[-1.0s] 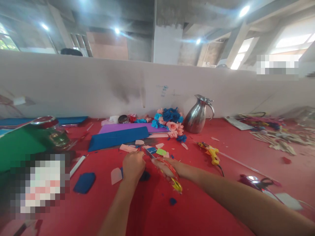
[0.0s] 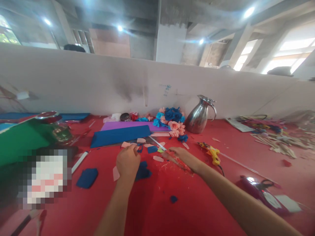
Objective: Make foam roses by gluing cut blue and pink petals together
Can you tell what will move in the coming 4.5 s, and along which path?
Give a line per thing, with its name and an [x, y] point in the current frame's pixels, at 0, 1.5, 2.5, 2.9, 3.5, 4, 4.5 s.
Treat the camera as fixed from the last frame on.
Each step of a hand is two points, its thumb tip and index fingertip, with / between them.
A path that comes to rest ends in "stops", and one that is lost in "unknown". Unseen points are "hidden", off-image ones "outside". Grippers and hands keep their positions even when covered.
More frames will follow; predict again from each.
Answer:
scissors with yellow and red handles: [170, 155] [187, 152] [191, 151] stops
pink foam petal (rose centre): [158, 159] [158, 159] [158, 159] [160, 158] [164, 157] [167, 155] [167, 156]
left hand: [134, 149]/[135, 147] [143, 151]/[144, 151] [149, 151]/[152, 150] [154, 157]/[155, 158] [158, 156]/[159, 159] [163, 152]/[163, 150] [169, 158]/[165, 161]
right hand: [164, 153]/[167, 159] [187, 156]/[185, 152] [172, 156]/[170, 156] [175, 152]/[171, 153] [167, 157]/[164, 155] [171, 154]/[170, 154] [170, 155]/[169, 156]

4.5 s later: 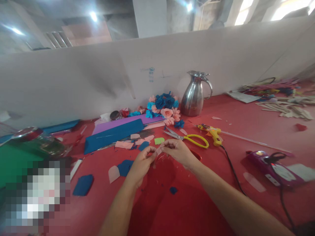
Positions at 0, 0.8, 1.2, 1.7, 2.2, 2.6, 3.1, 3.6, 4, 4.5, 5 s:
yellow hot glue gun: [214, 133] [214, 133] [214, 133] [214, 133] [214, 133] [214, 133] [214, 133] [214, 133] [214, 133] [212, 131] [180, 135]
pink foam petal (rose centre): [159, 150] [159, 152] [159, 153] [160, 152] [160, 151] [160, 152] [153, 146] [159, 152] [159, 151] [162, 160] [157, 161]
left hand: [160, 152]/[158, 155] [155, 148]/[156, 152] [159, 152]/[158, 156] [160, 155]/[156, 155] [161, 155]/[158, 156] [159, 155]/[158, 156] [153, 150]/[150, 151] [161, 154]/[158, 157] [159, 154]/[156, 156] [162, 162]/[158, 164] [158, 161]/[154, 162]
right hand: [161, 149]/[161, 150] [161, 148]/[161, 151] [161, 149]/[161, 152] [161, 149]/[161, 151] [162, 149]/[161, 152] [162, 148]/[161, 150] [169, 155]/[168, 150] [161, 152]/[161, 155] [201, 129]/[199, 129] [212, 135]/[214, 132] [195, 135]/[197, 134]

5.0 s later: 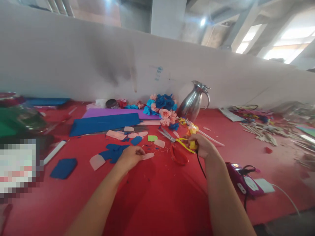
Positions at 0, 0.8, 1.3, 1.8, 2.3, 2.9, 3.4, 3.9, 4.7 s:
yellow hot glue gun: [192, 130] [172, 140] [159, 146] [160, 146] [161, 145] [160, 145] [161, 147] [201, 141] [201, 143]
pink foam petal (rose centre): [148, 156] [146, 156] [144, 158] [145, 157] [145, 157] [145, 156] [146, 157] [147, 153] [151, 147]
left hand: [149, 157]/[145, 157] [140, 159]/[142, 155] [145, 159]/[142, 155] [144, 159]/[142, 155] [143, 158]/[142, 155] [147, 157]/[142, 156] [146, 157]/[142, 155] [146, 153]/[142, 151] [150, 149]/[147, 145]

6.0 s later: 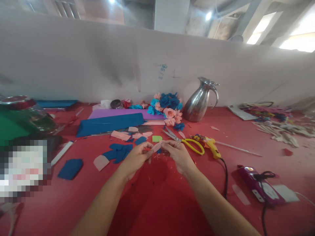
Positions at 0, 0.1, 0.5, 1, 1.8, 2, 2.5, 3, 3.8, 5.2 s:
left hand: [156, 151]/[155, 151] [156, 151]/[155, 151] [156, 152]/[156, 153] [156, 150]/[152, 153] [157, 155]/[156, 158] [156, 154]/[156, 158] [154, 149]/[154, 151] [155, 148]/[153, 149] stops
right hand: [161, 144]/[159, 146] [161, 144]/[159, 146] [160, 145]/[159, 147] [158, 146]/[156, 152] [158, 148]/[158, 152] [158, 147]/[160, 153] [157, 154]/[157, 156] [153, 153]/[152, 156] [154, 152]/[154, 154] [153, 153]/[153, 153]

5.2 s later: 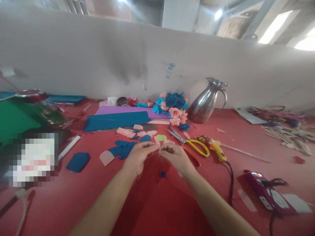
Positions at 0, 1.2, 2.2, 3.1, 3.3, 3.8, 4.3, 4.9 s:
pink foam petal (rose centre): [157, 142] [155, 143] [162, 145] [162, 144] [164, 145] [164, 146] [162, 144] [157, 142]
left hand: [161, 147]/[158, 146] [161, 147]/[155, 149] [164, 150]/[162, 152] [164, 148]/[161, 150] [165, 150]/[163, 152] [164, 151]/[162, 153] [161, 149]/[160, 150] [157, 144]/[156, 144]
right hand: [158, 152]/[159, 152] [156, 154]/[154, 156] [162, 147]/[162, 150] [176, 139]/[173, 138] [165, 145]/[163, 146] [167, 143]/[165, 146] [174, 138]/[173, 142] [189, 151]/[190, 144]

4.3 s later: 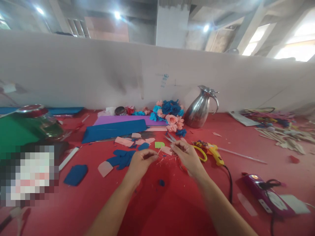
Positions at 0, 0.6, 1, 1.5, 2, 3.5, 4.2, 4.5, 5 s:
pink foam petal (rose centre): [159, 151] [155, 150] [158, 151] [161, 151] [161, 151] [156, 144] [136, 139] [145, 141] [139, 140]
flat pink foam petal: [166, 150] [166, 150] [166, 150] [166, 150] [166, 150] [166, 150] [165, 150] [165, 151] [159, 147]
left hand: [159, 156]/[158, 157] [155, 152]/[154, 152] [160, 155]/[159, 156] [161, 155]/[160, 157] [160, 156]/[160, 156] [158, 153]/[156, 154] [141, 145]/[138, 148] [148, 150]/[146, 150] [143, 149]/[141, 148]
right hand: [171, 145]/[171, 149] [188, 157]/[188, 150] [160, 154]/[160, 152] [161, 154]/[160, 155] [163, 153]/[160, 155] [168, 148]/[166, 148] [171, 150]/[169, 152] [168, 150]/[167, 153] [159, 147]/[156, 146]

